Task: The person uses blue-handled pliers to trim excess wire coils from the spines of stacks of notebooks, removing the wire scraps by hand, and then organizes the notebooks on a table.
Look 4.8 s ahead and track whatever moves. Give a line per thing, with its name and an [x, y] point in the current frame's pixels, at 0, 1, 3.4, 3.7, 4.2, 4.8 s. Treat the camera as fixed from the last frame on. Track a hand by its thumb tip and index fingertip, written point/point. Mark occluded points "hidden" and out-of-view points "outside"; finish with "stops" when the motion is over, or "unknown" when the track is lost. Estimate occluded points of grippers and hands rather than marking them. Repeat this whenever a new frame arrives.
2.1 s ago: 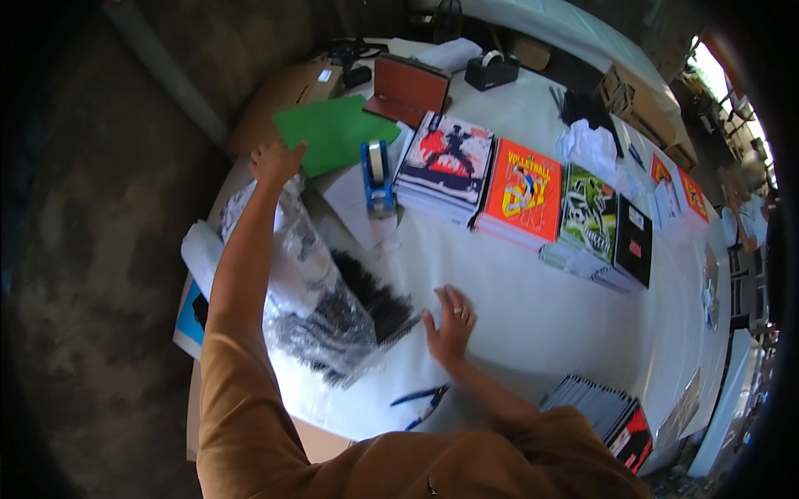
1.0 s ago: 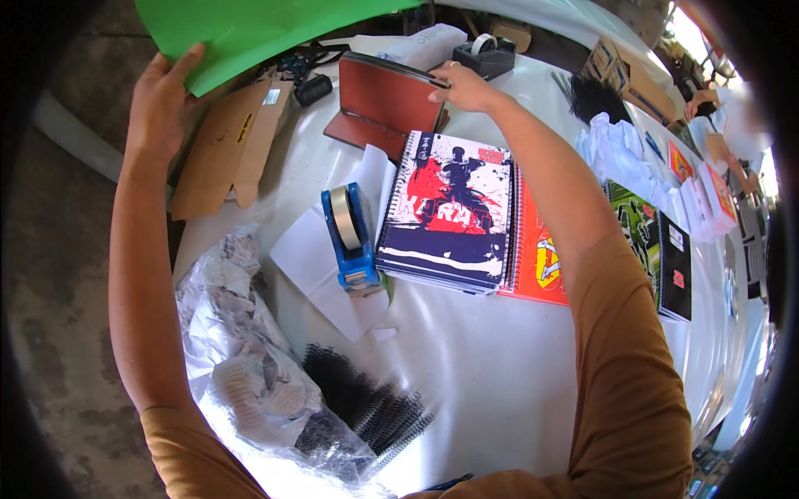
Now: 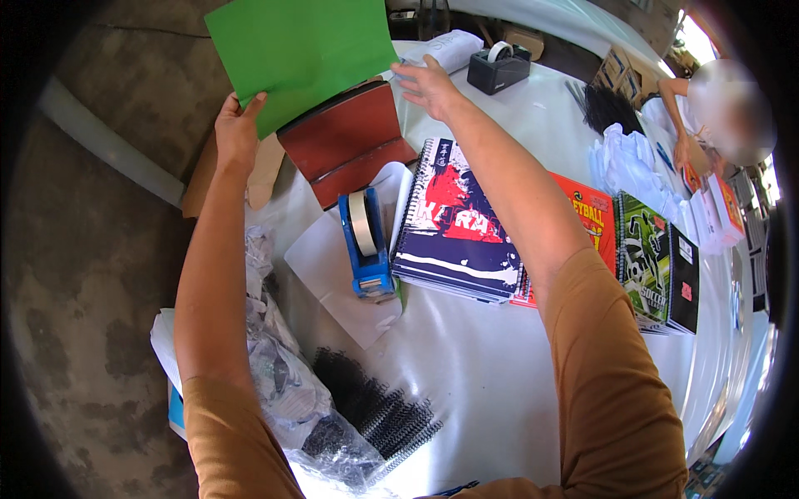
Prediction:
green sheet: [303, 52] [293, 77] [504, 68] stops
left hand: [263, 90]/[261, 85] [255, 138]/[253, 132] [392, 64]/[361, 51] outside [521, 487]/[538, 465] [472, 492]/[475, 471]
right hand: [392, 67]/[421, 59] [395, 94]/[397, 91] unknown

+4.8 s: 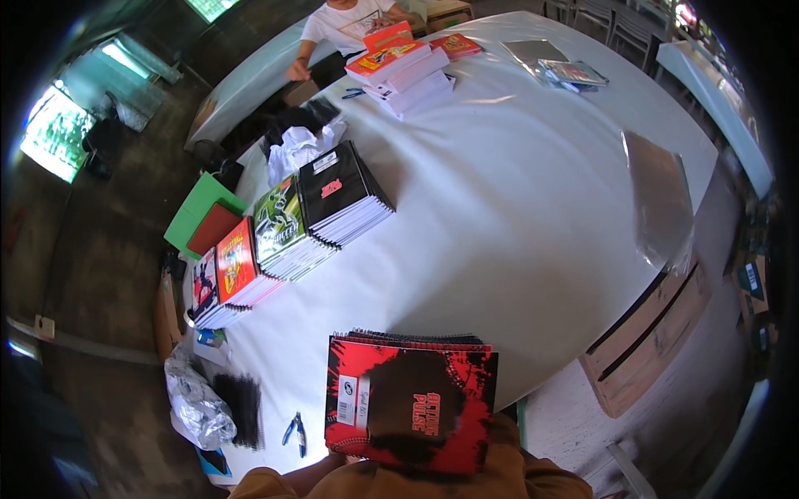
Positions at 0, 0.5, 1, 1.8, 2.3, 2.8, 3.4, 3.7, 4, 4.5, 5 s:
stack of red baseball notebooks: [409, 399] [409, 399] [409, 399] [409, 399] [424, 381] [433, 367] [438, 361] [447, 380] [423, 405] [407, 436] [421, 419]
left hand: [366, 437]/[358, 418] [374, 428]/[357, 403] [357, 418]/[347, 405] [378, 442]/[350, 441] [442, 415]/[426, 408] [442, 416]/[419, 408] [446, 419]/[445, 396] [444, 415]/[437, 413] [436, 420]/[403, 434] [434, 436]/[382, 461] [448, 443]/[401, 442]
right hand: [507, 405]/[514, 402] [532, 393]/[535, 392] [538, 387]/[555, 368] [537, 359]/[539, 332] [498, 280]/[445, 264] [508, 260]/[441, 248] [511, 241]/[435, 252] [542, 253]/[452, 248] [527, 302]/[446, 288] [482, 383]/[454, 291] [467, 354]/[428, 318]

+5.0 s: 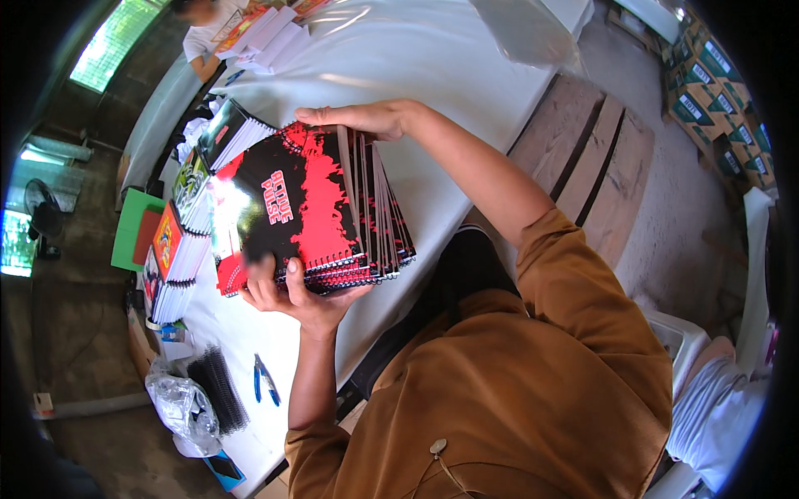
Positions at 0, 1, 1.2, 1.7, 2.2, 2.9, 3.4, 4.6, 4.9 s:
stack of red baseball notebooks: [293, 210] [284, 207] [267, 209] [212, 219] [223, 206] [235, 216] [248, 195] [193, 242] [161, 313]
left hand: [375, 275]/[290, 256] [351, 269]/[256, 261] [343, 268]/[258, 273] [274, 265]/[160, 296] [264, 272]/[167, 282] [246, 255]/[186, 238] [288, 275]/[214, 239] [261, 296]/[182, 259] [167, 336]/[174, 301]
right hand: [294, 110]/[290, 144] [265, 107]/[265, 141] [269, 115]/[252, 129] [213, 89]/[229, 102] [279, 90]/[254, 126] [328, 141]/[281, 121] [351, 199]/[304, 153] [280, 187]/[242, 152] [187, 252]/[188, 250]

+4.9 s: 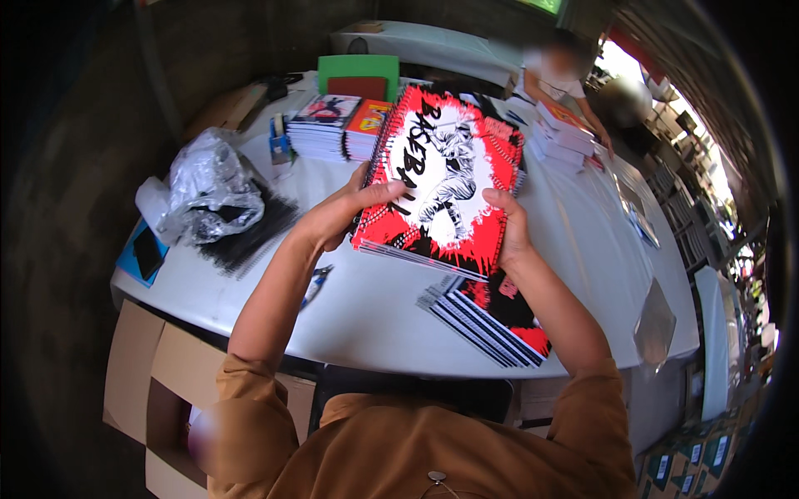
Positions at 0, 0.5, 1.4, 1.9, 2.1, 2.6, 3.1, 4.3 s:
stack of red baseball notebooks: [439, 181] [340, 206] [313, 177] [291, 163] [299, 162] [290, 163] [302, 163] [302, 163]
bundle of black spiral coils: [253, 233] [253, 233] [217, 247] [207, 253] [208, 264] [200, 272] [211, 263] [211, 263]
left hand: [395, 184]/[382, 166] [313, 213]/[319, 207] [266, 220]/[248, 199] [265, 224]/[248, 201] [258, 232]/[243, 212] [252, 252]/[238, 224] [281, 236]/[263, 204] [473, 322]/[487, 310]
right hand: [487, 193]/[460, 179] [385, 190]/[377, 196] [342, 168]/[332, 176] [316, 155]/[311, 162] [322, 154]/[317, 161] [311, 155]/[307, 161] [360, 100]/[393, 102] [562, 340]/[578, 321]

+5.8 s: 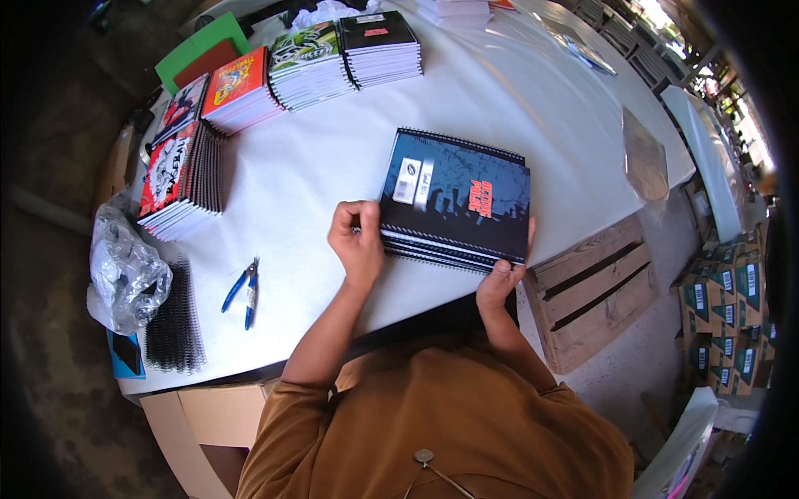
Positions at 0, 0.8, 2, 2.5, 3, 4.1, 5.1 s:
stack of dark blue notebooks: [454, 200] [447, 199] [456, 182] stops
blue-handled pliers: [245, 289] [245, 289] [249, 283] [388, 289] [384, 285] [383, 281] [387, 277]
left hand: [371, 204]/[369, 210] [347, 223]/[361, 221] [252, 285]/[266, 285] [379, 278]/[407, 276] [368, 270]/[399, 276] [365, 260]/[401, 269] [367, 259]/[407, 267]
right hand: [506, 264]/[526, 220] [504, 256]/[530, 225] [370, 249]/[359, 229] [370, 251]/[365, 232] [367, 245]/[365, 232] [363, 238]/[358, 237] [365, 233]/[362, 224]

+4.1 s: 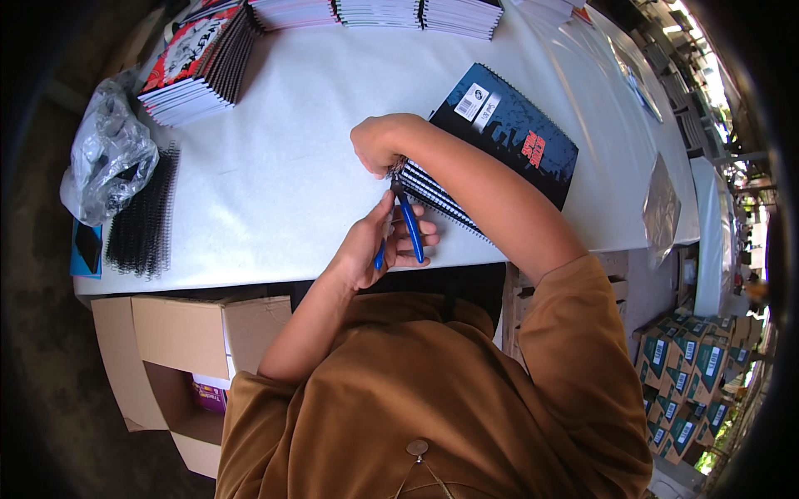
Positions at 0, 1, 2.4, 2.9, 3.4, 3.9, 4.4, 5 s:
blue-handled pliers: [399, 220] [409, 216] [428, 218] [430, 202] [424, 204] [415, 213] [412, 212] [406, 199]
black wire coil scraps: hidden [399, 162] [400, 155] [383, 144] [422, 46] hidden hidden hidden
left hand: [386, 192]/[420, 213] [389, 191]/[428, 213] [395, 183]/[436, 208] [403, 167]/[445, 190] [393, 169]/[432, 192] [385, 179]/[433, 203] [393, 185]/[421, 207] [397, 199]/[394, 207]
right hand: [385, 170]/[379, 168] [391, 164]/[388, 156] [384, 157]/[383, 145] [367, 149]/[376, 139] [419, 29]/[400, 39] [454, 172]/[448, 127] [450, 180]/[444, 126] [450, 179]/[443, 127]

